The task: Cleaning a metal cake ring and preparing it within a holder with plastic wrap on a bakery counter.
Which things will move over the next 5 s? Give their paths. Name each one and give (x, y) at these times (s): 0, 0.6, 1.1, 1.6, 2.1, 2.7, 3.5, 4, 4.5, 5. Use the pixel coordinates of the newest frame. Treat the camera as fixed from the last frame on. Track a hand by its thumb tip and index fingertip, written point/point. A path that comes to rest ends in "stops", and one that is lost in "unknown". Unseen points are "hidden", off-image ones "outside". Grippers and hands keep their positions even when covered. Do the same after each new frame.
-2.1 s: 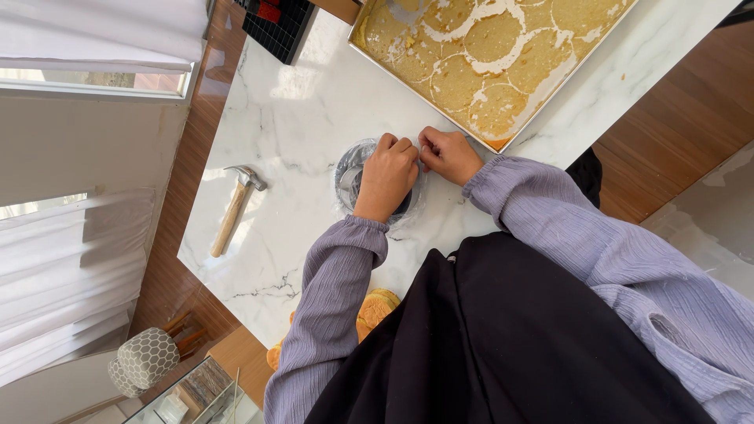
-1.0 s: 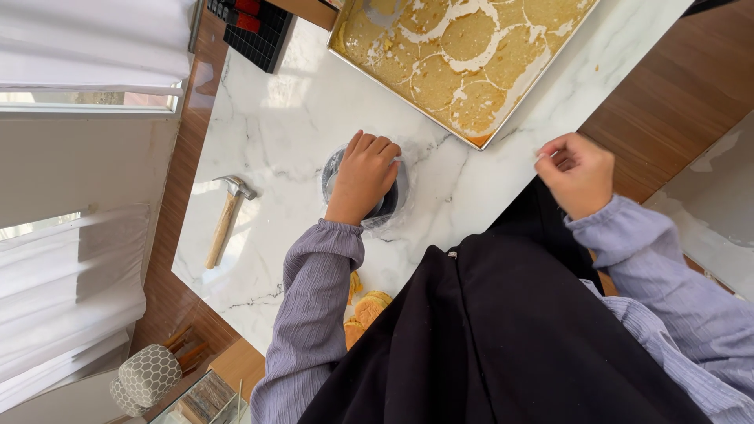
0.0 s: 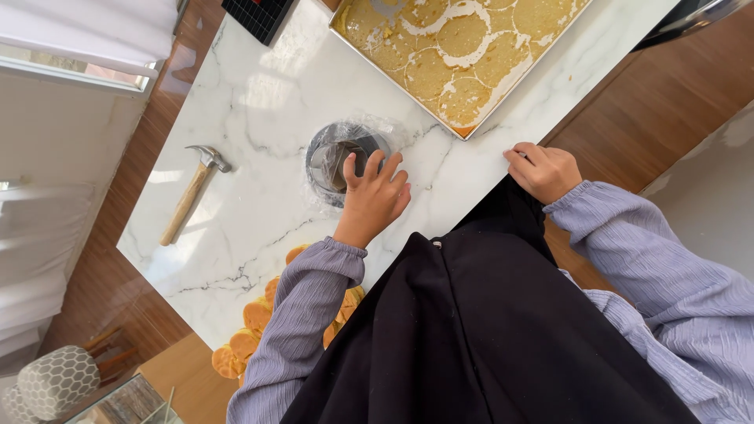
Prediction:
dark roll of plastic film: (348, 164) (348, 164) (348, 164) (348, 164) (348, 164) (348, 164) (319, 196) (335, 185) (325, 187) (312, 188)
left hand: (404, 186)/(395, 183) (391, 205)/(385, 201) (394, 211)/(390, 207) (404, 211)/(402, 207) (477, 182)/(474, 177) (379, 203)/(363, 195) (351, 211)/(342, 214) (332, 189)/(337, 190) (330, 188)/(329, 186) (352, 158)/(340, 142)
right hand: (514, 163)/(509, 155) (506, 154)/(505, 151) (498, 147)/(499, 144) (500, 134)/(501, 130) (603, 47)/(615, 52) (424, 159)/(413, 153) (385, 141)/(373, 133) (368, 134)/(369, 131) (374, 133)/(368, 127) (364, 152)/(358, 146)

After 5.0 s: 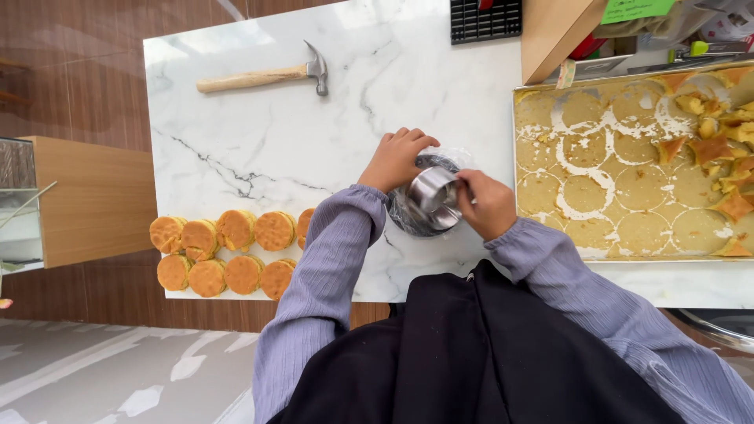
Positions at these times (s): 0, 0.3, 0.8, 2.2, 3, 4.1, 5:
metal cake ring: (435, 193) (489, 134) (467, 131) stops
dark roll of plastic film: (426, 198) (431, 199) (429, 203) (425, 226) (426, 220) (431, 233) (432, 249)
left hand: (434, 172)/(436, 149) (427, 152)/(433, 150) (404, 169)/(408, 164) (405, 252)/(397, 242) (405, 246)/(400, 236) (396, 224)/(394, 213) (386, 218)/(393, 211)
right hand: (458, 184)/(459, 177) (510, 133)/(516, 120) (470, 154)/(481, 143) (448, 252)/(463, 236) (448, 259)/(448, 258) (483, 230)/(481, 219) (483, 235)/(475, 229)

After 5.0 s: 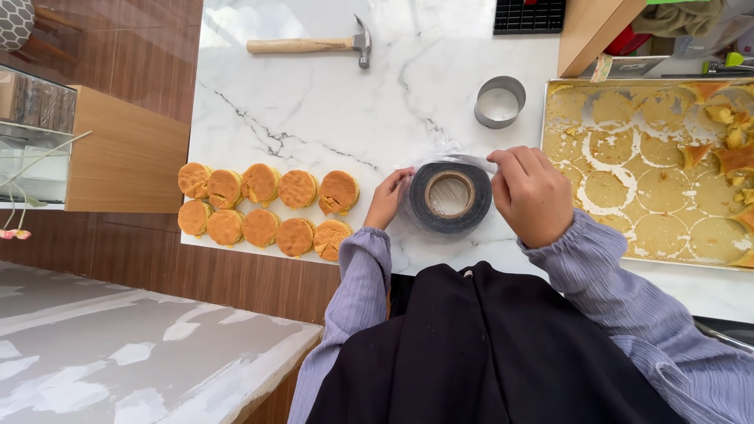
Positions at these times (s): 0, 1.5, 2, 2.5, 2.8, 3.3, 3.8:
clear plastic strip: (469, 161) hidden hidden (637, 84) (520, 40) hidden hidden
left hand: (404, 177)/(411, 173) (465, 137)/(475, 127) (498, 145)/(499, 131) (385, 95)/(381, 96) (368, 92)/(366, 85) (373, 104)/(371, 97) (450, 100)/(453, 88)

